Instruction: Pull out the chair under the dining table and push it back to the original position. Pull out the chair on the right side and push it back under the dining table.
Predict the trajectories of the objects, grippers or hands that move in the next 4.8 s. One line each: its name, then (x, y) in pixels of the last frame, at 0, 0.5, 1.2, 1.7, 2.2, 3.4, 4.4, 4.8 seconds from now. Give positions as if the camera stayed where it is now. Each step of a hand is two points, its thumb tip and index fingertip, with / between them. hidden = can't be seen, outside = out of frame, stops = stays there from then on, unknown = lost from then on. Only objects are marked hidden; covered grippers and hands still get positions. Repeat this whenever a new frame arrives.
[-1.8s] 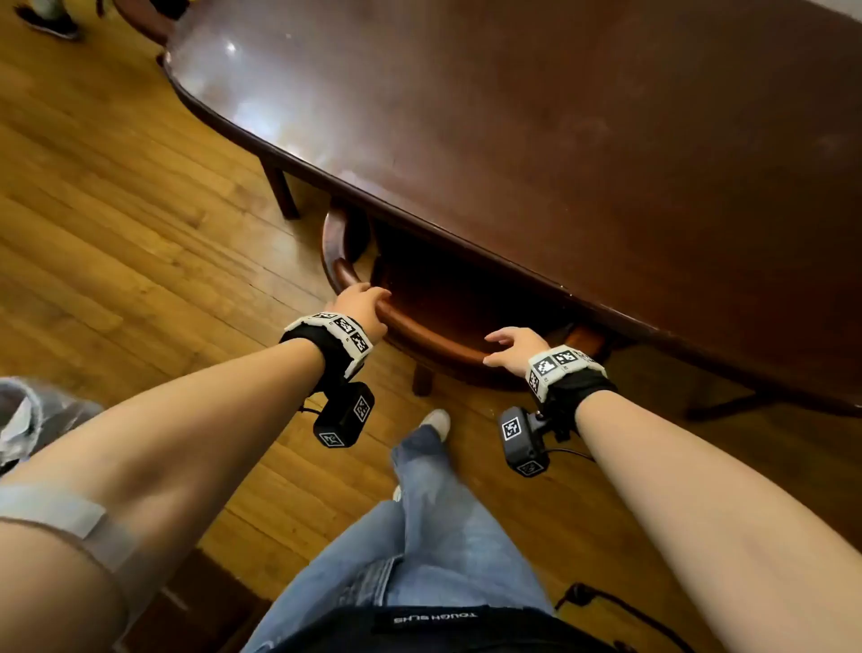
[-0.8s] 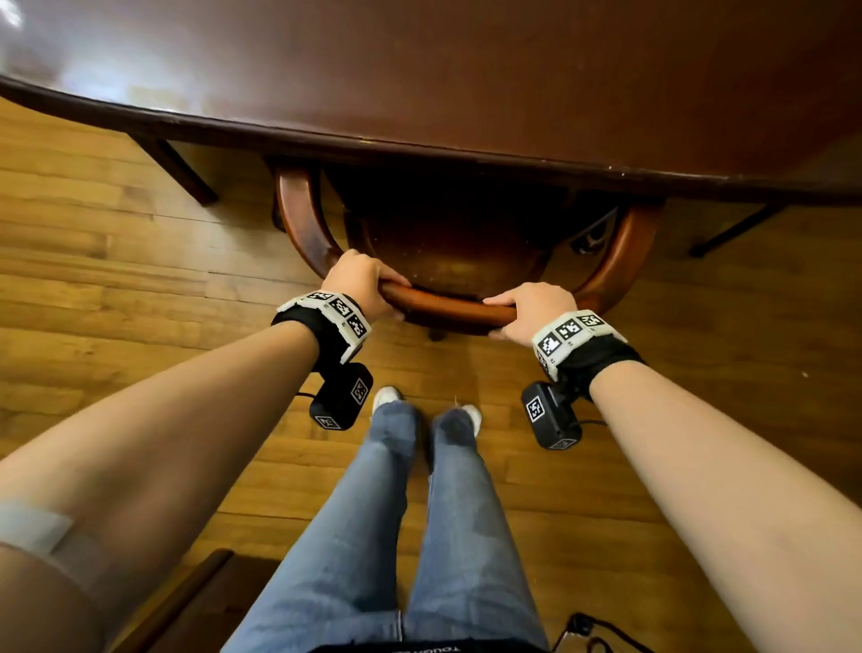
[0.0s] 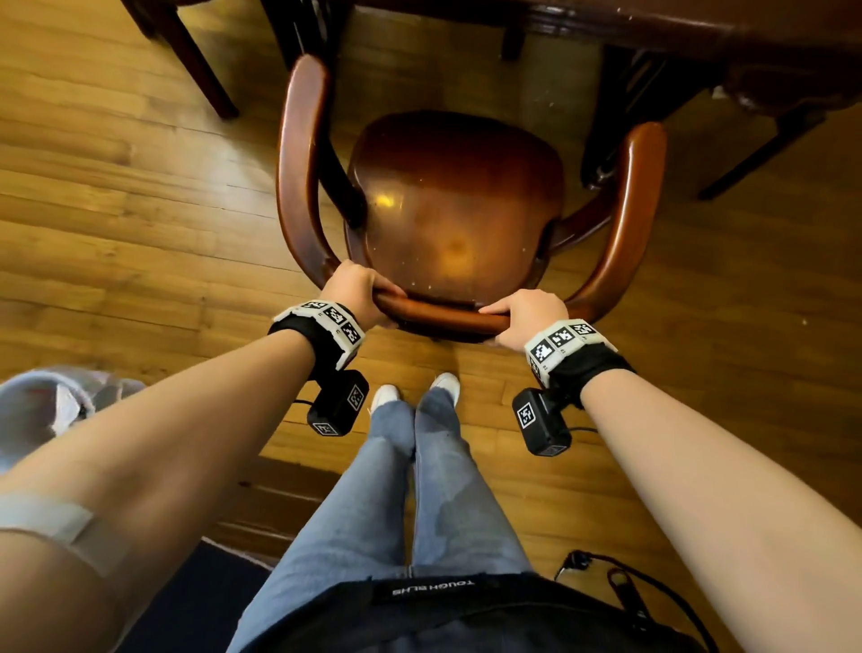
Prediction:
wooden armchair with curved back: (458, 218) (452, 259) (503, 261) stops
glossy wooden armchair: (172, 24) (172, 24) (172, 24) (172, 24) (172, 24) (172, 24) outside outside
left hand: (395, 326)/(399, 295) (400, 356)/(397, 325) outside outside outside outside unknown
right hand: (486, 339)/(480, 311) (462, 367)/(470, 347) (93, 203)/(119, 206) outside outside outside outside outside

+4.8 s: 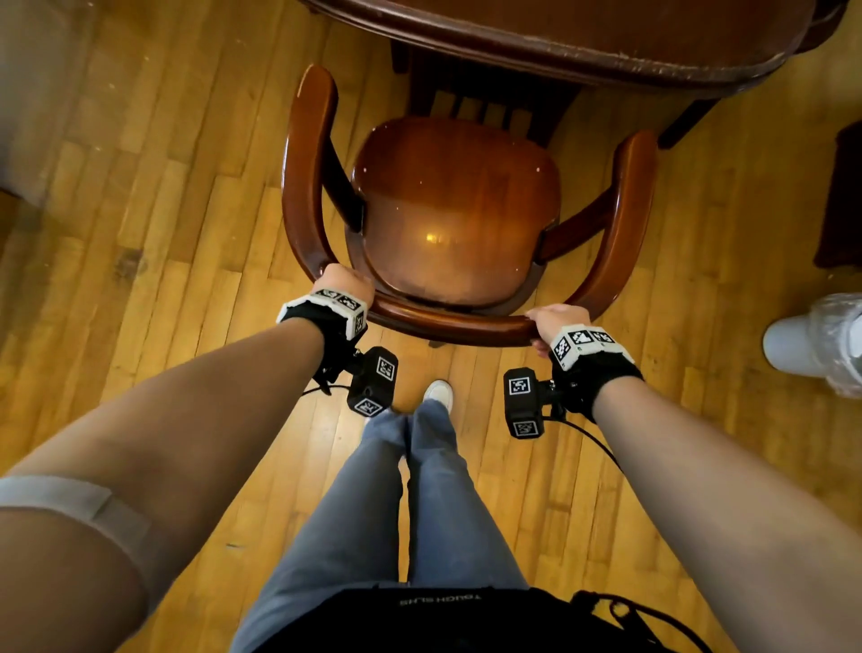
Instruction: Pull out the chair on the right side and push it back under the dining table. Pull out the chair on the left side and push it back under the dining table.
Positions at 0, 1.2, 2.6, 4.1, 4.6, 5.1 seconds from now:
glossy wooden armchair: (455, 218) (426, 270) stops
left hand: (364, 282)/(360, 287) (276, 391)/(284, 373) outside outside outside outside
right hand: (529, 312)/(526, 314) (513, 387)/(513, 376) outside outside outside outside

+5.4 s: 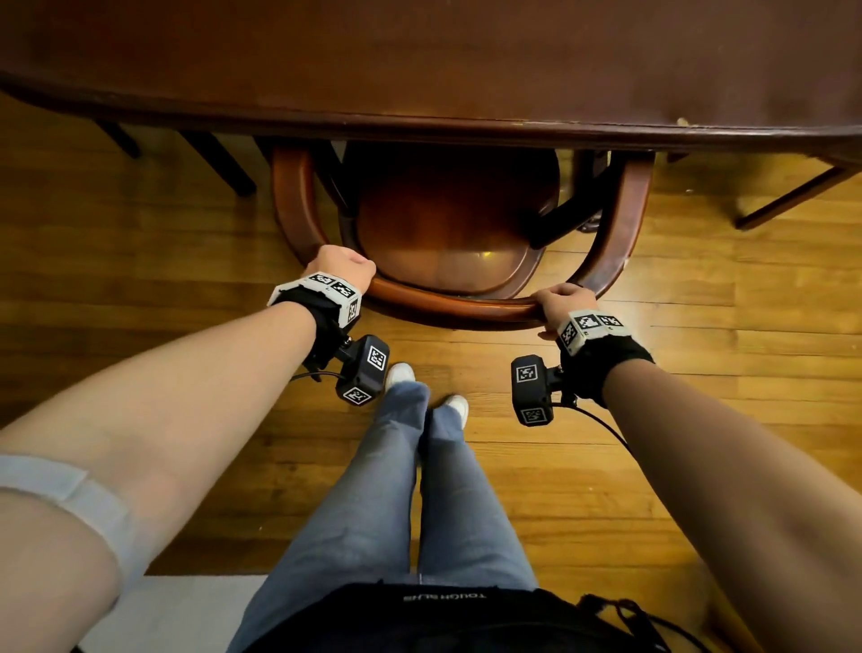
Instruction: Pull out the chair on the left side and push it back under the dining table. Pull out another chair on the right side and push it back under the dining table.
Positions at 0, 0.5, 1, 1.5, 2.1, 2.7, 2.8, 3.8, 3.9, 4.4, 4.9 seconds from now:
wooden armchair with white mark on rail: (451, 232) (451, 285) (449, 314) (489, 269) (489, 269) hidden hidden hidden hidden hidden hidden
left hand: (369, 261)/(371, 264) (372, 389)/(376, 389) (370, 439)/(369, 441) (105, 404)/(101, 371) outside outside outside outside outside outside outside
right hand: (533, 294)/(532, 295) (541, 407)/(539, 409) (549, 454)/(547, 446) (270, 358)/(286, 343) outside outside outside outside outside outside outside

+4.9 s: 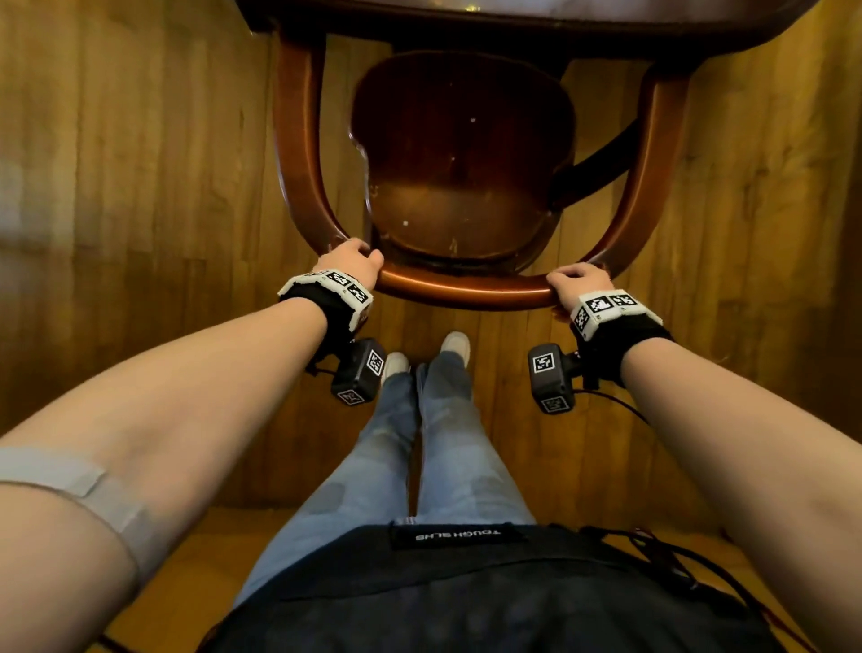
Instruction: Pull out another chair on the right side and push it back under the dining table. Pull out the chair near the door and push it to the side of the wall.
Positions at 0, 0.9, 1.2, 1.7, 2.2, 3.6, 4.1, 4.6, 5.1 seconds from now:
wooden armchair with chipped seat: (465, 175) (459, 235) (454, 264) (456, 265) (458, 279) stops
left hand: (378, 253)/(371, 256) (355, 368)/(369, 368) (357, 428)/(358, 416) (344, 439)/(345, 420) (97, 390)/(101, 350) outside outside outside outside
right hand: (545, 272)/(544, 273) (533, 392)/(526, 390) (532, 440)/(522, 432) (530, 444)/(538, 431) (287, 351)/(300, 341) outside outside outside outside

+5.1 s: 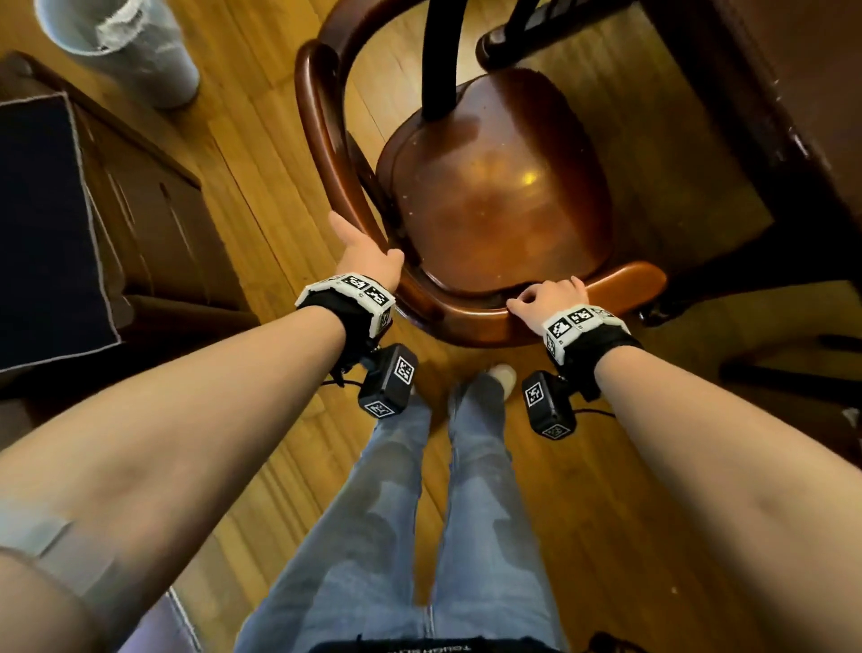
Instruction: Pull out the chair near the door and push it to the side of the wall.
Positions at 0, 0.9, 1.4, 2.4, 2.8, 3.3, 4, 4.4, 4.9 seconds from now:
wooden armchair with curved back: (482, 189) (541, 388) (559, 521) outside outside outside outside outside outside
left hand: (390, 250)/(322, 212) (445, 516)/(393, 451) outside/(439, 559) outside outside outside outside outside outside
right hand: (508, 297)/(517, 305) (530, 574)/(531, 573) outside outside outside outside outside outside outside

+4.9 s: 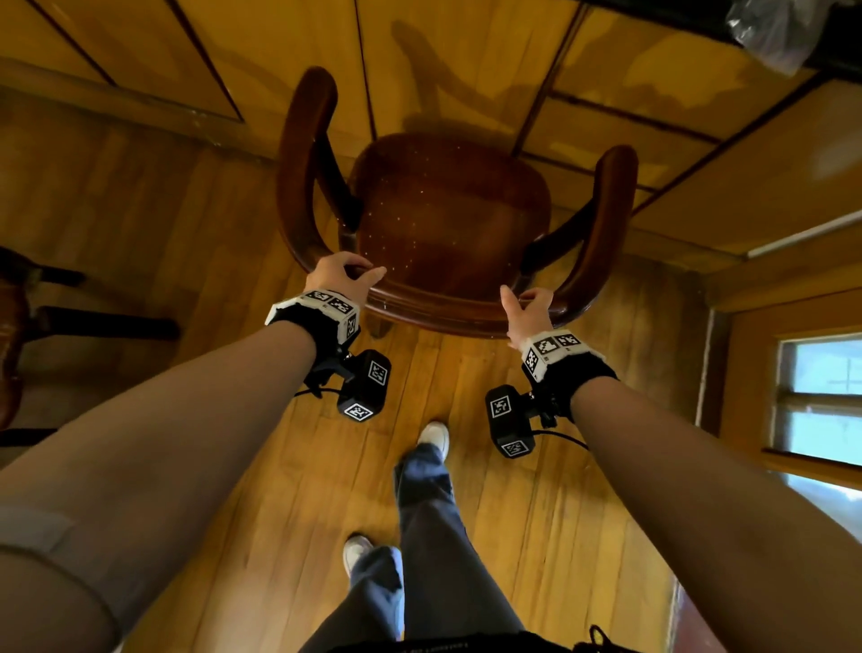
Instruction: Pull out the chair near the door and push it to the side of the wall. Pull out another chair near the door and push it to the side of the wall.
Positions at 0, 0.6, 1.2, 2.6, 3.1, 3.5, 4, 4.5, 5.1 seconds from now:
wooden armchair with curved back: (447, 226) (421, 238) (309, 434) hidden hidden hidden hidden hidden hidden
left hand: (382, 265)/(372, 267) (354, 293)/(317, 264) outside outside unknown
right hand: (502, 287)/(519, 300) (487, 302)/(505, 265) (49, 607)/(81, 573) outside unknown

